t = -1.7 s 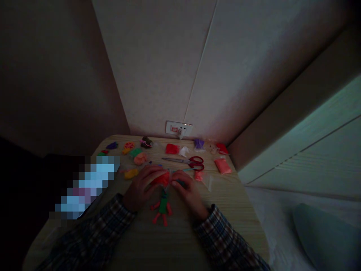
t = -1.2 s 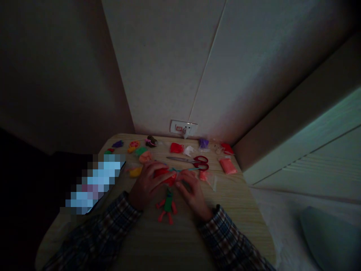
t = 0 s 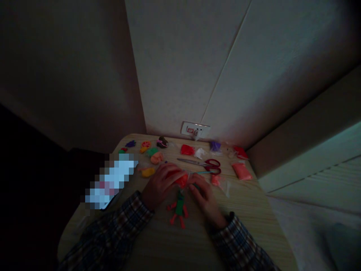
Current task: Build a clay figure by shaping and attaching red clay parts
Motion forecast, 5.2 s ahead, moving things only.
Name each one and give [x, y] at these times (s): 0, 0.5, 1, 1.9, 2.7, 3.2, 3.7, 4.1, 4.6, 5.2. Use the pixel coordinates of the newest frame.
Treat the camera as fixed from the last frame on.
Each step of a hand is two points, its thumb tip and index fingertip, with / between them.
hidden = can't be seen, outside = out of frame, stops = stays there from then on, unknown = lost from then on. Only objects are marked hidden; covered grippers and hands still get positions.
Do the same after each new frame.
clear zip bag of red-orange clay: [180, 178] [200, 174] [236, 109] hidden [230, 113] [243, 115] [229, 99] [240, 94] [232, 96] [220, 99]
right hand: [183, 187]/[182, 177] [178, 178]/[180, 161] [191, 142]/[187, 123] [198, 149]/[191, 130] [204, 140]/[205, 134] [198, 133]/[207, 149] [212, 141]/[212, 157] [209, 141]/[207, 155] [207, 137]/[203, 155] [210, 134]/[203, 153]

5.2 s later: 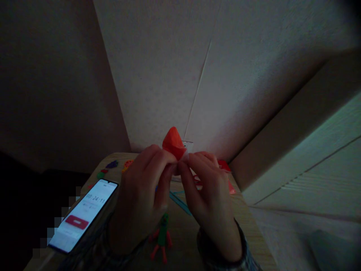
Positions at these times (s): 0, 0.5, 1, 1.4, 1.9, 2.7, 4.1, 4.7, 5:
clear zip bag of red-orange clay: [174, 144] [175, 149] [168, 170] [175, 183] stops
green clay figure with red limbs: [162, 236] [162, 236] [162, 236] [162, 236] [163, 237] [168, 186] [158, 236] stops
left hand: [168, 162]/[174, 177] [178, 164]/[181, 174] [151, 154]/[161, 148] [146, 154]/[154, 154] [150, 157]/[156, 158] [156, 164]/[162, 167] [139, 149]/[141, 151] [124, 144]/[122, 145] [126, 147]/[125, 146]
right hand: [182, 162]/[176, 183] [187, 165]/[182, 188] [177, 173]/[178, 184] [180, 184]/[181, 177] [160, 222]/[156, 215] [177, 178]/[174, 176] [183, 179]/[181, 172] [193, 168]/[192, 162] [185, 181]/[185, 177]

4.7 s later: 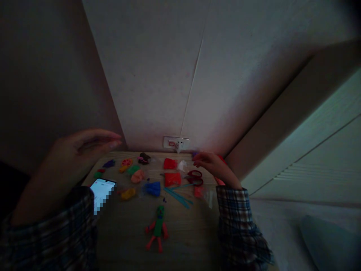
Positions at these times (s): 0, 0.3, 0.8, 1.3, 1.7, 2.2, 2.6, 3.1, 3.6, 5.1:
clear zip bag of red-orange clay: [173, 179] [173, 179] [173, 178] [167, 165] [159, 161] [156, 166] [161, 166] [165, 169] [163, 167] [167, 164]
left hand: [119, 140]/[117, 142] [121, 143]/[120, 143] [117, 143]/[117, 142] [162, 174]/[167, 154] [168, 171]/[171, 155] [165, 170]/[170, 161] [161, 167]/[174, 170] [163, 168]/[182, 164] [161, 165]/[177, 161] [164, 166]/[180, 160]
right hand: [190, 163]/[189, 157] [182, 175]/[182, 172] [176, 179]/[178, 176] [171, 163]/[168, 161] [169, 164]/[174, 175] [168, 185]/[170, 187] [161, 180]/[172, 187] [169, 175]/[173, 185] [176, 169]/[171, 171] [176, 164]/[179, 168]

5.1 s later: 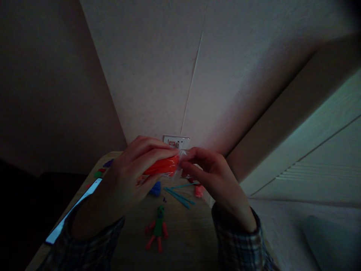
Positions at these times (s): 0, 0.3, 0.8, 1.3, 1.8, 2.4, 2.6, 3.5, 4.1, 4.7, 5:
clear zip bag of red-orange clay: [166, 165] [169, 166] [177, 161] [173, 160] [176, 157] [174, 156] [173, 156] [171, 153] [170, 145] stops
left hand: [164, 167]/[180, 160] [165, 169]/[182, 157] [179, 184]/[186, 149] [173, 170]/[179, 152] [179, 168]/[171, 174] [176, 169]/[170, 170] [171, 167]/[168, 170] [170, 165]/[170, 169] [166, 160]/[169, 167] [171, 161]/[177, 171] [168, 157]/[176, 167]
right hand: [176, 165]/[180, 169] [172, 166]/[186, 173] [176, 159]/[189, 169] [162, 166]/[185, 179] [163, 161]/[185, 179] [165, 163]/[178, 169] [165, 164]/[179, 170] [164, 166]/[174, 172] [174, 158]/[178, 174] [176, 162]/[178, 175] [174, 161]/[173, 173]

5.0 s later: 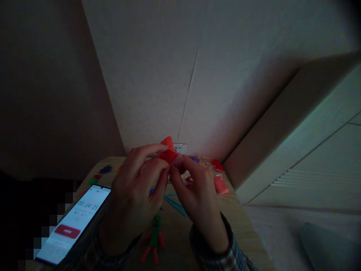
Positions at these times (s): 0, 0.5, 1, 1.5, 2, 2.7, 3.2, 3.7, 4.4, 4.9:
clear zip bag of red-orange clay: [169, 152] [166, 158] [170, 171] [164, 176] [158, 165] [155, 164] [150, 162] [149, 162] [154, 171] [155, 174]
thin teal sculpting tool: [177, 193] [177, 193] [177, 193] [177, 193] [177, 193] [177, 193] [172, 189] [183, 168] [180, 179] [183, 179]
right hand: [171, 168]/[170, 179] [163, 174]/[172, 191] [178, 171]/[182, 190] [183, 168]/[187, 190] [177, 189]/[177, 183] [176, 196]/[177, 189] [173, 190]/[173, 183] [183, 176]/[185, 177] [191, 178]/[182, 184] [200, 180]/[190, 192]

